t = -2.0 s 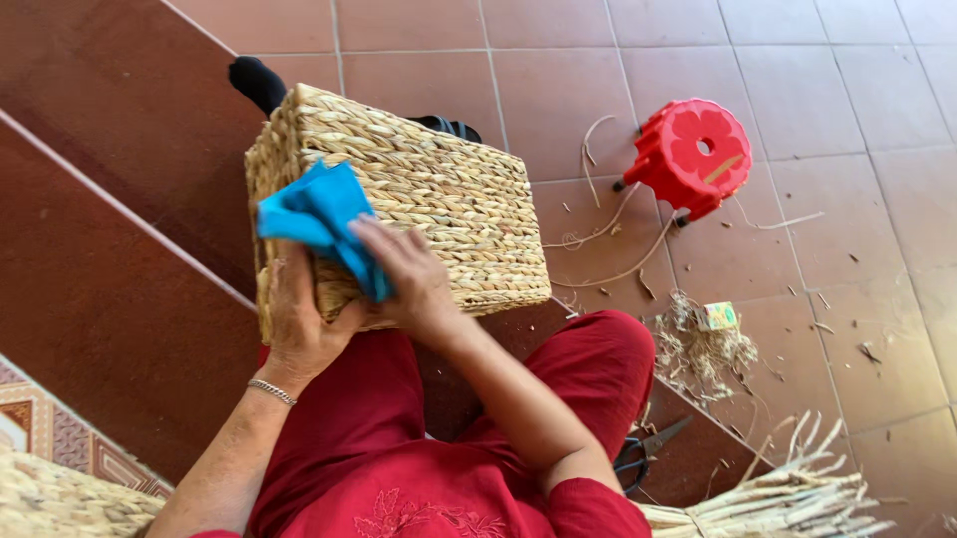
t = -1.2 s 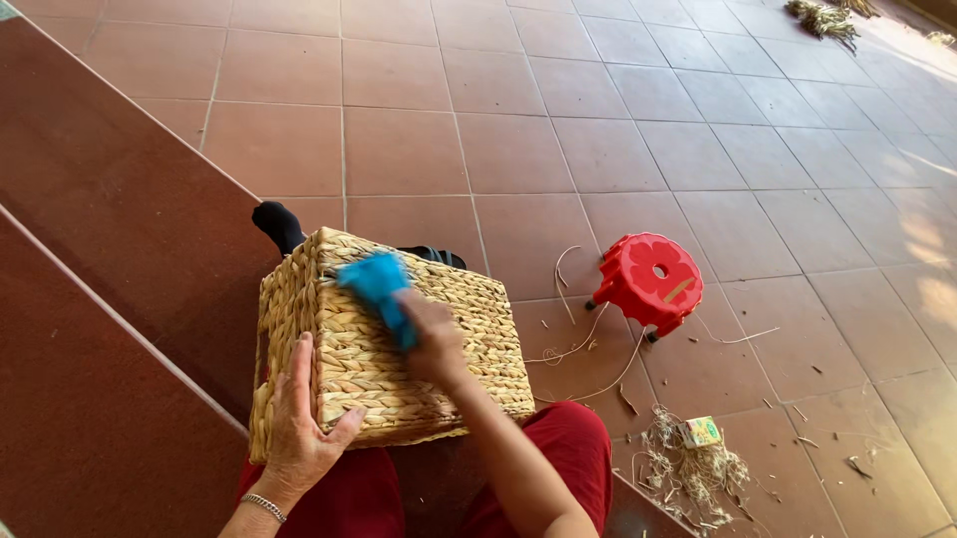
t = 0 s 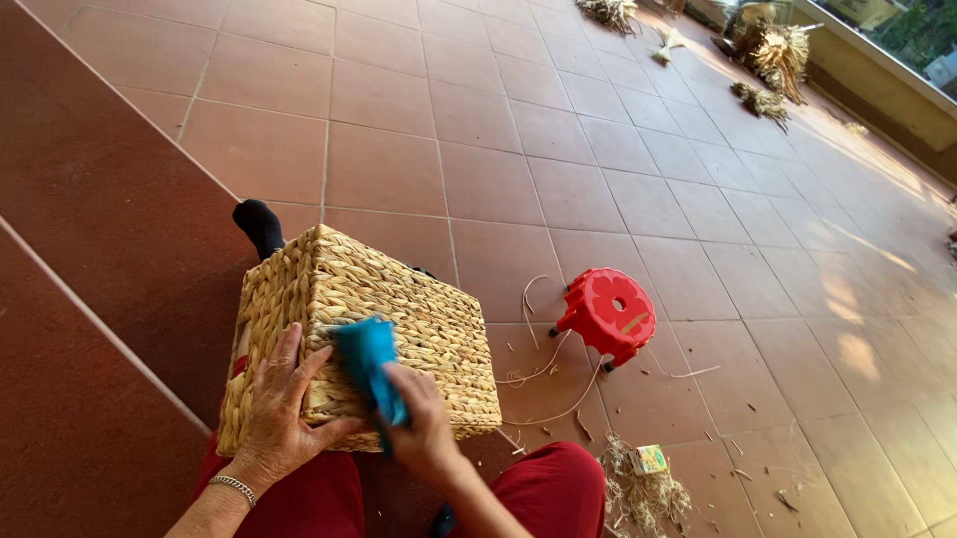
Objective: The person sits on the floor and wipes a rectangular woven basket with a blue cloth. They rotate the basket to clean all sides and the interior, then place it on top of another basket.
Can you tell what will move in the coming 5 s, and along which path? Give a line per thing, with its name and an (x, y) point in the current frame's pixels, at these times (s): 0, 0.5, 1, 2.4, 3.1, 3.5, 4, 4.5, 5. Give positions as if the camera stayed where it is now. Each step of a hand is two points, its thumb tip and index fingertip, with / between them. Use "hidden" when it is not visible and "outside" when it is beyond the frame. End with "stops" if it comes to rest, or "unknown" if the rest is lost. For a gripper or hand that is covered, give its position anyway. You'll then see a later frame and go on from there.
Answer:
blue cloth: (369, 362) (500, 368) (436, 325) (452, 362) (449, 338) (347, 328) (489, 346) (467, 336) (518, 389)
left hand: (355, 422)/(321, 348) (354, 418)/(328, 352) (353, 418)/(314, 344) (333, 445)/(294, 377) (334, 433)/(294, 371) (342, 440)/(304, 379) (350, 426)/(313, 365) (351, 410)/(311, 351) (318, 427)/(276, 340)
right hand: (393, 408)/(400, 369) (481, 375)/(496, 365) (446, 358)/(450, 336) (457, 406)/(462, 378) (451, 370)/(455, 347) (379, 377)/(380, 341) (473, 359)/(488, 349) (467, 358)/(474, 340) (525, 368)/(519, 373)

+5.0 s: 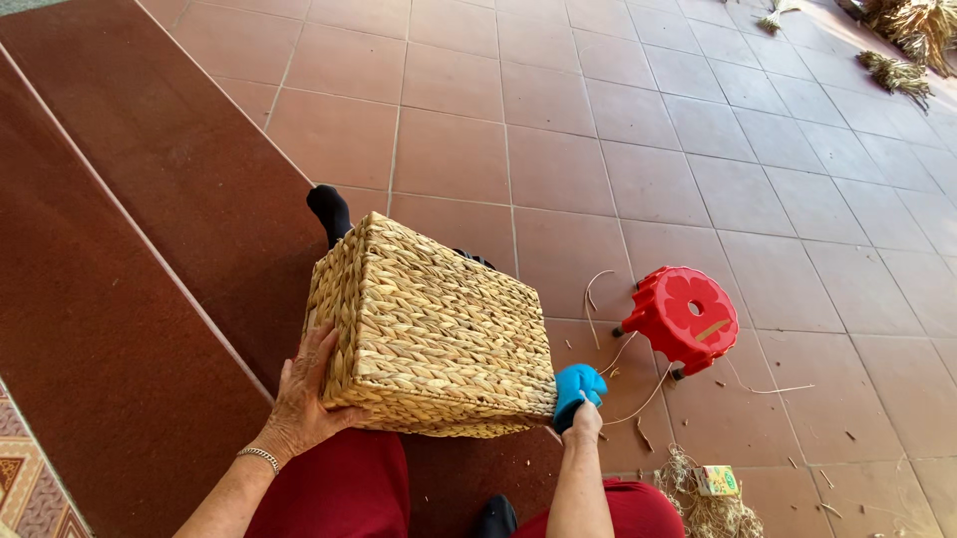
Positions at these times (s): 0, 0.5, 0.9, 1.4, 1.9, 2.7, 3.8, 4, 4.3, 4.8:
rectangular woven basket: (431, 329) (463, 345) (479, 394) (479, 412) (485, 408) (497, 393) (490, 395) (489, 390) stops
blue cloth: (577, 392) (657, 337) (640, 347) (388, 382) (576, 370) (444, 385) (589, 365) (583, 358) (381, 396) (493, 354)
left hand: (374, 414)/(338, 326) (372, 346)/(332, 280) (383, 374)/(351, 336) (348, 402)/(357, 393) (355, 394)/(360, 375) (366, 393)/(370, 374) (381, 389)/(370, 368) (381, 379)/(374, 359) stops
right hand: (586, 371)/(579, 374) (658, 346)/(665, 335) (629, 362)/(639, 346) (422, 424)/(418, 394) (561, 408)/(575, 373) (464, 438)/(461, 400) (574, 402)/(589, 368) (565, 395)/(586, 365) (432, 440)/(417, 399) (490, 410)/(499, 373)

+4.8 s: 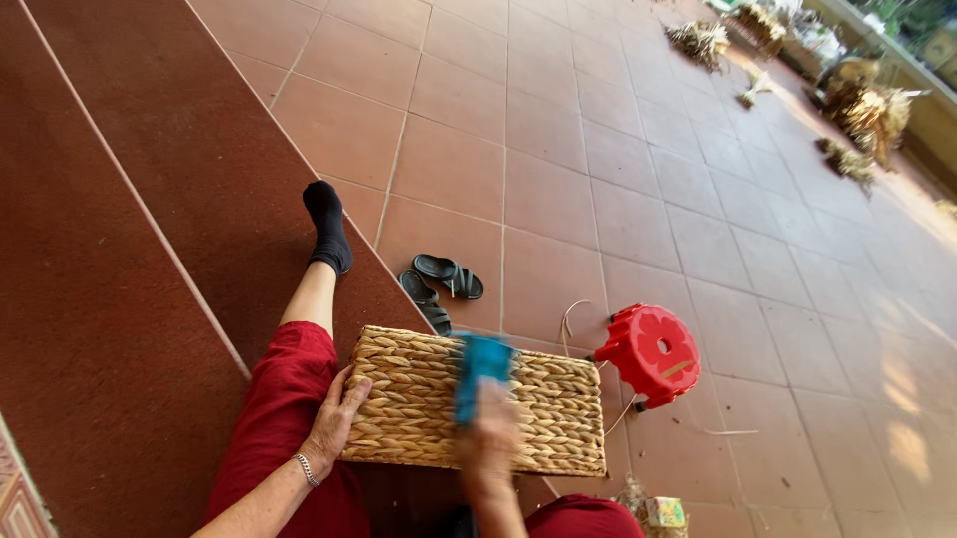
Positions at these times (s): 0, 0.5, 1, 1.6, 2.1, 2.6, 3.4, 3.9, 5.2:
rectangular woven basket: (476, 400) (473, 403) (481, 406) (477, 410) (466, 424) (455, 426) (454, 423) (448, 426) (461, 382)
blue cloth: (481, 369) (600, 406) (413, 385) (357, 377) (518, 413) (605, 450) (600, 429) (461, 413) (371, 345)
left hand: (364, 380)/(360, 367) (368, 376)/(365, 362) (356, 374)/(363, 363) (342, 377)/(360, 373) (347, 399)/(353, 382) (334, 404)/(344, 387) (336, 403)/(346, 385) (325, 412)/(331, 391) (345, 375)/(356, 349)
right hand: (471, 424)/(485, 388) (576, 426)/(605, 407) (442, 434)/(449, 393) (391, 424)/(390, 380) (503, 468)/(516, 430) (580, 479)/(604, 457) (576, 465)/(608, 440) (493, 478)/(491, 432) (409, 391)/(407, 359)

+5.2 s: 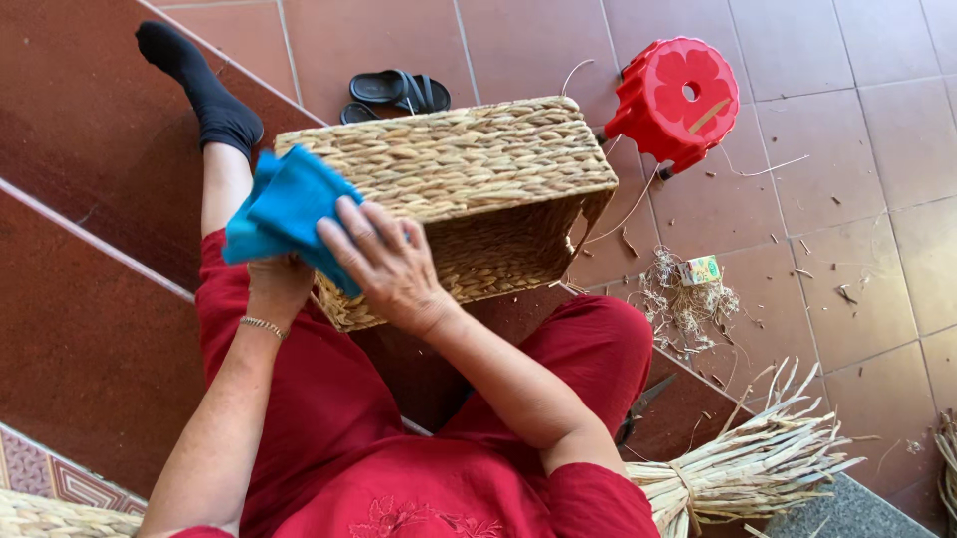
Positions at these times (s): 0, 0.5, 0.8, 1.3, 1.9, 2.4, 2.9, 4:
rectangular woven basket: (446, 206) (449, 202) (442, 207) (446, 199) (443, 202) (442, 205) (432, 182) (429, 181)
blue cloth: (293, 211) (558, 123) (306, 218) (411, 146) (538, 107) (456, 153) (565, 193) (379, 313)
left hand: (316, 243)/(306, 212) (335, 248)/(297, 185) (332, 248)/(312, 207) (343, 238)/(312, 187) (341, 245)/(305, 183) (341, 244)/(305, 190) (329, 255)/(279, 201) (337, 270)/(281, 214)
right hand: (371, 245)/(343, 212) (540, 183)/(555, 139) (392, 246)/(360, 213) (439, 200)/(426, 155) (524, 160)/(539, 102) (495, 190)/(487, 140) (565, 222)/(576, 185) (420, 348)/(387, 303)

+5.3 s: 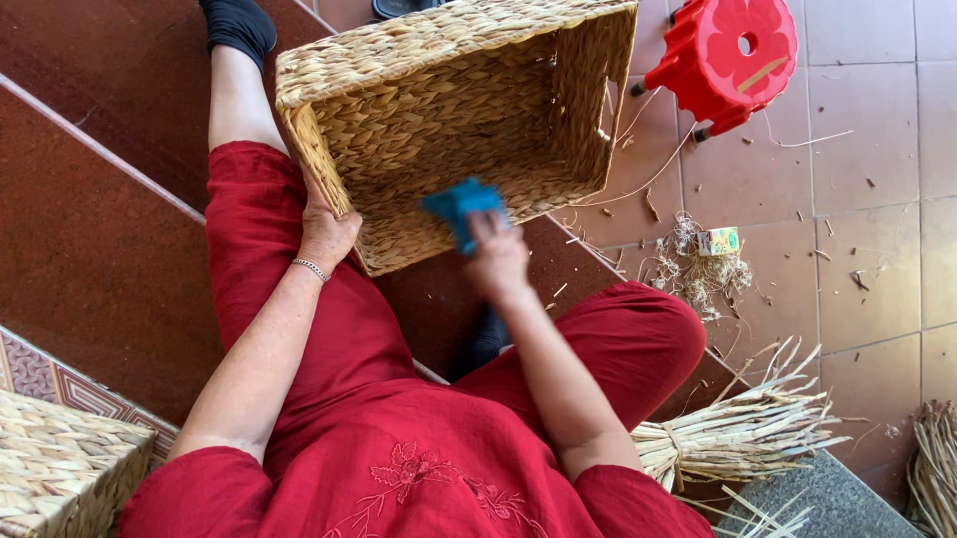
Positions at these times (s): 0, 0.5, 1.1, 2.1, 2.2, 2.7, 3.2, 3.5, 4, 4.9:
rectangular woven basket: (458, 123) (465, 124) (474, 124) (480, 141) (475, 145) (500, 161) (498, 186) (500, 197) (494, 201) (472, 211)
blue cloth: (465, 208) (638, 78) (302, 144) (542, 53) (648, 50) (395, 176) (581, 127) (372, 196) (553, 142) (452, 180)
left hand: (354, 207)/(303, 140) (367, 212)/(313, 147) (371, 216)/(331, 155) (379, 234)/(328, 172) (388, 245)/(333, 181) (372, 235)/(331, 170) (412, 251)/(345, 161) (412, 267)/(355, 171) (366, 219)/(358, 181) (345, 223)/(333, 222)
right hand: (481, 252)/(473, 210) (598, 127)/(634, 87) (378, 187)/(335, 128) (554, 109)/(569, 45) (619, 90)/(657, 34) (456, 219)/(429, 171) (567, 163)/(593, 117) (426, 241)/(405, 189) (539, 193)/(559, 154) (463, 242)/(471, 200)

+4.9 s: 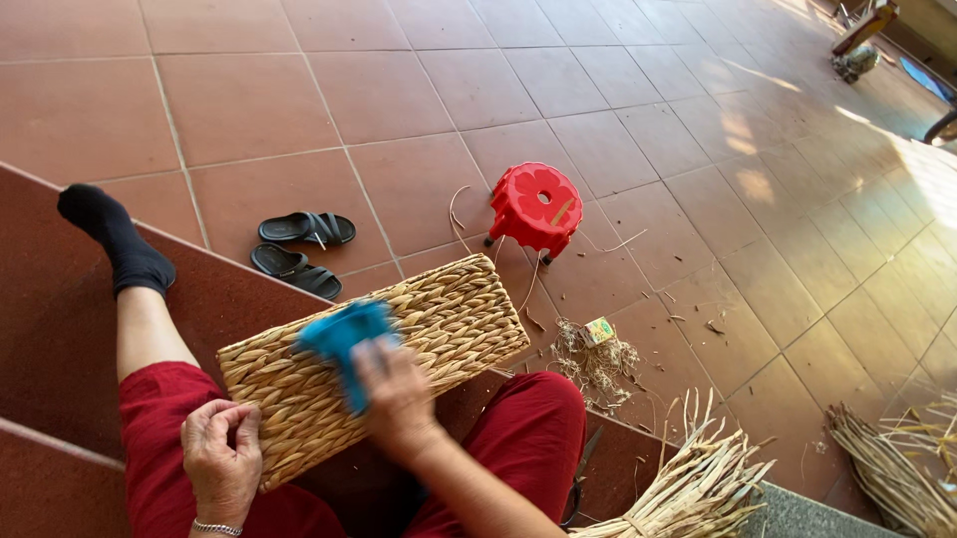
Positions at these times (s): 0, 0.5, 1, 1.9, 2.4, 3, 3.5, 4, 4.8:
rectangular woven basket: (374, 365) (358, 369) (362, 356) (352, 360) (376, 355) (369, 339) (373, 348) stops
blue cloth: (347, 341) (503, 302) (270, 401) (473, 292) (521, 291) (520, 305) (525, 311) (512, 315) (493, 294)
left hand: (255, 411)/(242, 414) (260, 415)/(244, 405) (236, 396)/(223, 385) (219, 419)/(224, 399) (241, 355)/(220, 339) (243, 395)/(219, 375) (289, 428)/(233, 397) (312, 407)/(264, 386) (273, 400)/(269, 392)
right hand: (370, 391)/(366, 351) (483, 326)/(498, 293) (320, 427)/(299, 403) (476, 334)/(479, 305) (518, 301)/(519, 293) (514, 306)/(515, 302) (531, 312)/(536, 300) (513, 319)/(522, 300) (483, 304)/(492, 285)

